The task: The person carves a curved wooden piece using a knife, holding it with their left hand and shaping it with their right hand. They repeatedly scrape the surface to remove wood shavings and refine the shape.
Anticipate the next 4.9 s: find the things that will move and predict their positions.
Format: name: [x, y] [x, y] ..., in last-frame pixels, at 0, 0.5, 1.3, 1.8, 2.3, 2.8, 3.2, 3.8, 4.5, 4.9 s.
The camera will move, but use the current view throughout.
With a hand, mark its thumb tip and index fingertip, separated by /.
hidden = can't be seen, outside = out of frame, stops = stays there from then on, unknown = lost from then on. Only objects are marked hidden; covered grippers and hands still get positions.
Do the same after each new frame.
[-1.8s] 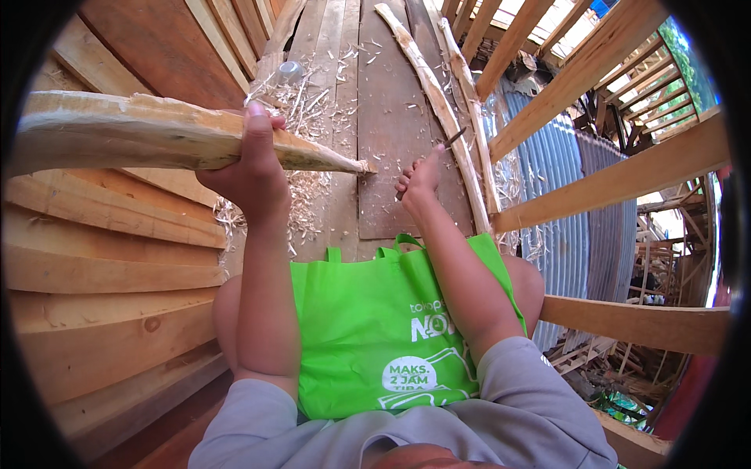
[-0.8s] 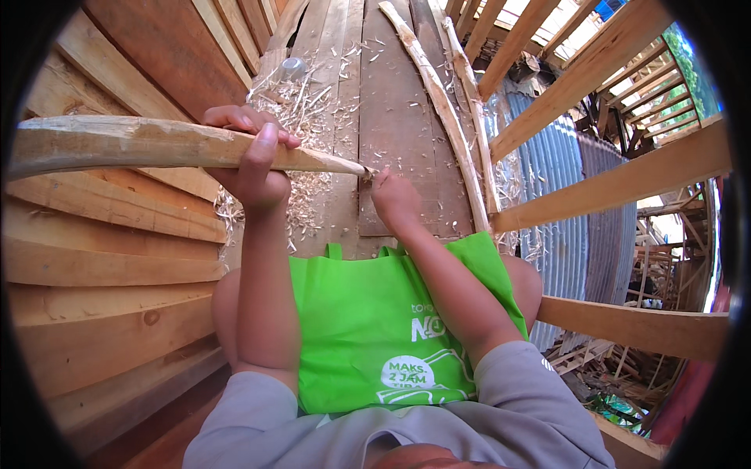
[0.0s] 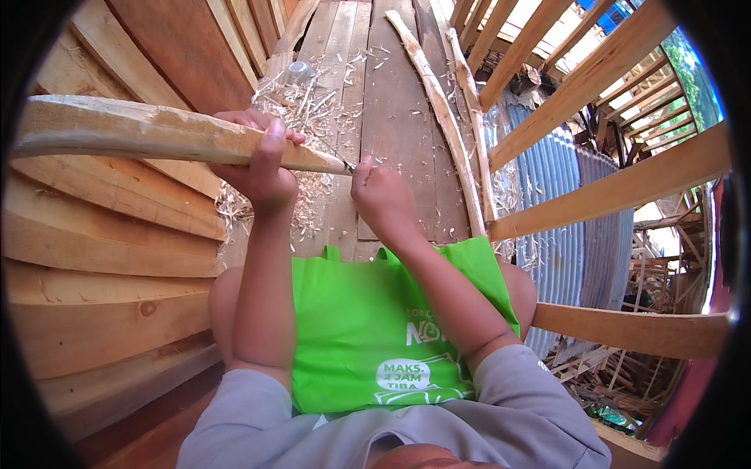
dark-handled knife: [350, 166] [366, 171] [348, 166] [350, 164] [359, 166] [361, 167] [356, 166] [364, 166] [338, 159] [349, 168]
left hand: [275, 122]/[253, 127] [278, 124]/[257, 126] [279, 123]/[254, 127] [285, 126]/[258, 126] [287, 123]/[260, 126] [276, 107]/[252, 111] [268, 109]/[240, 115] [264, 105]/[244, 113] [258, 109]/[238, 117] [264, 110]/[230, 118]
right hand: [374, 167]/[372, 194] [381, 168]/[382, 192] [357, 176]/[360, 189] [359, 180]/[365, 189] [368, 182]/[372, 191] [361, 180]/[365, 189] [359, 176]/[364, 188] [366, 180]/[369, 193] [347, 176]/[354, 187] [353, 181]/[361, 190]

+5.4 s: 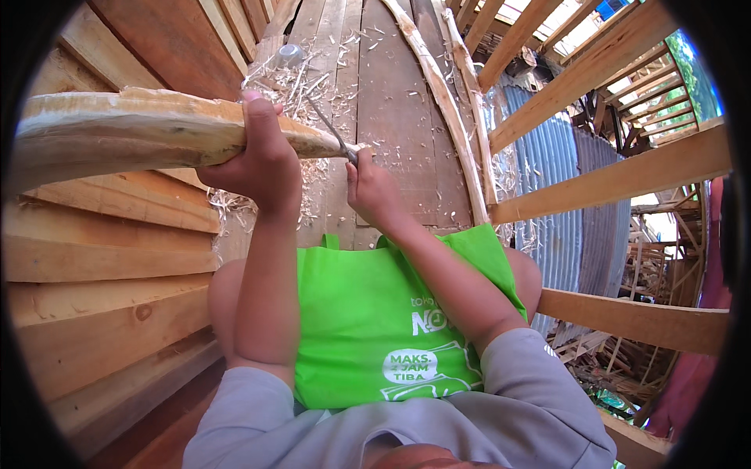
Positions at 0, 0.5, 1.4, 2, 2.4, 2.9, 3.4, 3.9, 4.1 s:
dark-handled knife: [344, 147] [364, 153] [370, 145] [367, 147] [371, 141] [366, 139] [400, 141] [368, 133] [358, 144]
left hand: [254, 93]/[224, 102] [259, 88]/[227, 97] [257, 87]/[240, 97] [256, 89]/[232, 98] [258, 88]/[229, 99] [257, 87]/[228, 98] [258, 88]/[234, 96] [264, 90]/[232, 94] [275, 105]/[248, 102]
right hand: [351, 168]/[362, 168] [371, 171]/[378, 170] [374, 164]/[367, 165] [363, 158]/[369, 157] [370, 145]/[372, 161] [367, 147]/[365, 170] [405, 140]/[394, 159] [358, 141]/[365, 156] [368, 150]/[367, 168]

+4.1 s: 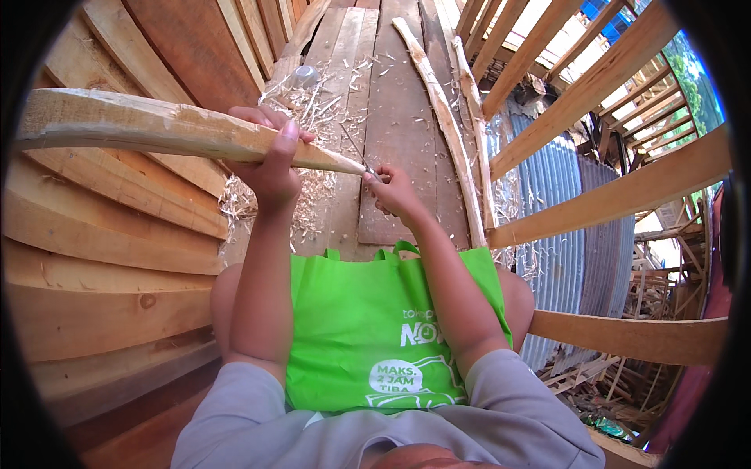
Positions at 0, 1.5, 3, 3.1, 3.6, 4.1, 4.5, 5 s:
curved wooden piece: [209, 134] [202, 149] [221, 140] [216, 142] [201, 136] [214, 133] [220, 135] [221, 135]
dark-handled knife: [365, 165] [383, 167] [383, 188] [378, 187] [355, 171] [378, 181] stops
left hand: [288, 123]/[266, 118] [278, 139]/[258, 123] [293, 165]/[269, 117] [292, 170]/[269, 121] [261, 148]/[246, 95] [257, 142]/[243, 100] [257, 149]/[243, 103] [255, 155]/[243, 101]
right hand: [374, 172]/[372, 188] [393, 171]/[389, 190] [385, 190]/[387, 207] [382, 186]/[381, 209] [368, 176]/[369, 203] [377, 192]/[377, 207] [379, 185]/[385, 203] [378, 187]/[386, 206]

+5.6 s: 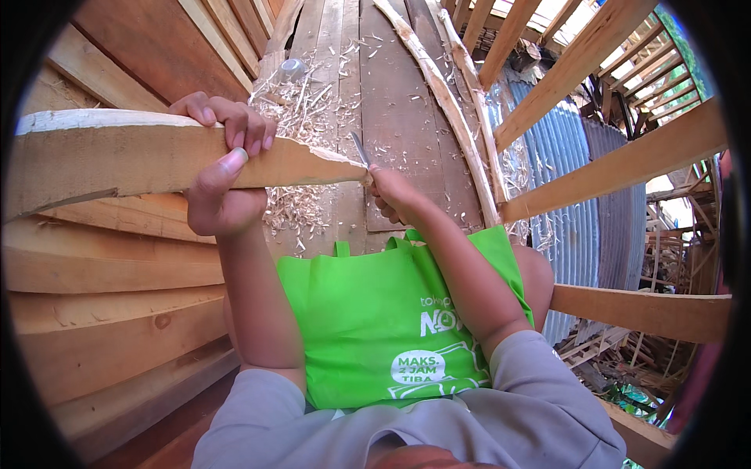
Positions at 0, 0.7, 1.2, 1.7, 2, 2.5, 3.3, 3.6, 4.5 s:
curved wooden piece: [188, 155] [174, 156] [171, 151] [175, 155] [176, 153] [175, 156] [176, 156] [171, 158] [170, 162]
dark-handled knife: [367, 163] [363, 160] [363, 158] [361, 157] [376, 167] [368, 163] [381, 162] [378, 162] [348, 160]
left hand: [233, 164]/[209, 113] [231, 163]/[207, 114] [233, 161]/[210, 114] [227, 163]/[204, 115] [226, 163]/[203, 116] [225, 166]/[198, 118] [228, 162]/[210, 121] [221, 163]/[209, 131] [217, 166]/[202, 129]
right hand: [376, 167]/[383, 189] [374, 171]/[381, 189] [374, 170]/[383, 188] [373, 169]/[381, 186] [373, 169]/[379, 188] [368, 171]/[372, 185] [374, 162]/[378, 178] [366, 166]/[371, 182] [353, 161]/[363, 182]

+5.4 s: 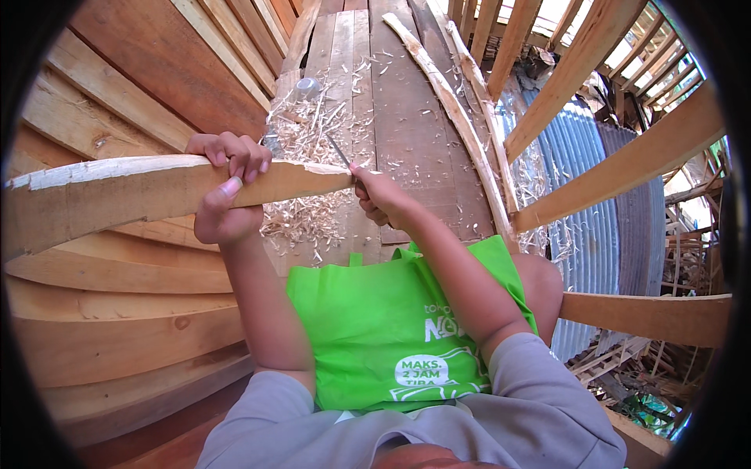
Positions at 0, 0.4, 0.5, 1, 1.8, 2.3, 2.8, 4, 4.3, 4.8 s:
dark-handled knife: [350, 166] [377, 156] [417, 151] [373, 145] [378, 178] [376, 172] [371, 173] [377, 179] [359, 175] [355, 177]
right hand: [355, 165]/[371, 193] [381, 147]/[392, 174] [425, 142]/[419, 162] [377, 149]/[377, 171] [367, 184]/[368, 200] [371, 181]/[368, 196] [367, 176]/[368, 194] [373, 182]/[380, 201] [362, 180]/[368, 199] [360, 177]/[368, 197]

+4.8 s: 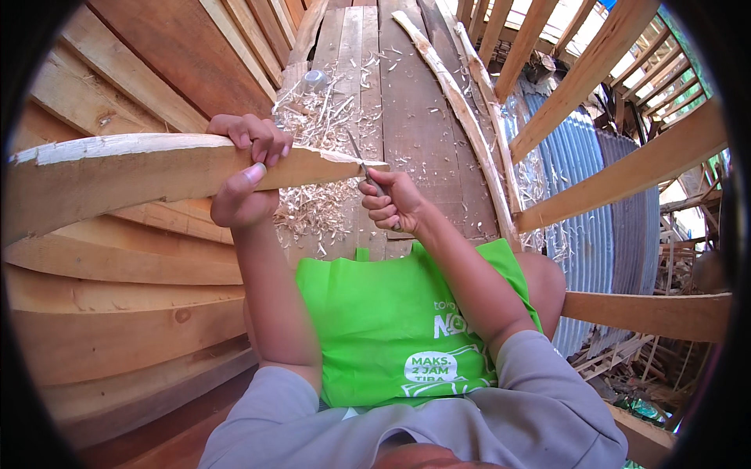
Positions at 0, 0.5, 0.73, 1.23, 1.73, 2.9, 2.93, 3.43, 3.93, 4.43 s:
curved wooden piece: [205, 166] [182, 165] [189, 165] [172, 152] [228, 165] [324, 198] [328, 195] [327, 196] [350, 185] [341, 179]
dark-handled knife: [365, 171] [366, 166] [397, 158] [415, 141] [484, 137] [458, 134] [462, 133] [438, 128] [457, 119] [473, 117]
left hand: [253, 177]/[238, 141] [254, 166]/[230, 115] [158, 173]/[152, 116] [184, 149]/[191, 92] [252, 242]/[181, 133] [358, 196]/[348, 173] [363, 195]/[354, 173] [358, 204]/[356, 191] [291, 245]/[288, 211] [235, 280]/[222, 247]
right hand: [369, 172]/[378, 191] [377, 167]/[378, 188] [395, 155]/[396, 180] [397, 133]/[393, 158] [463, 116]/[449, 123] [460, 146]/[457, 156] [463, 145]/[458, 157] [469, 127]/[461, 147] [468, 117]/[458, 148] [460, 111]/[465, 138]

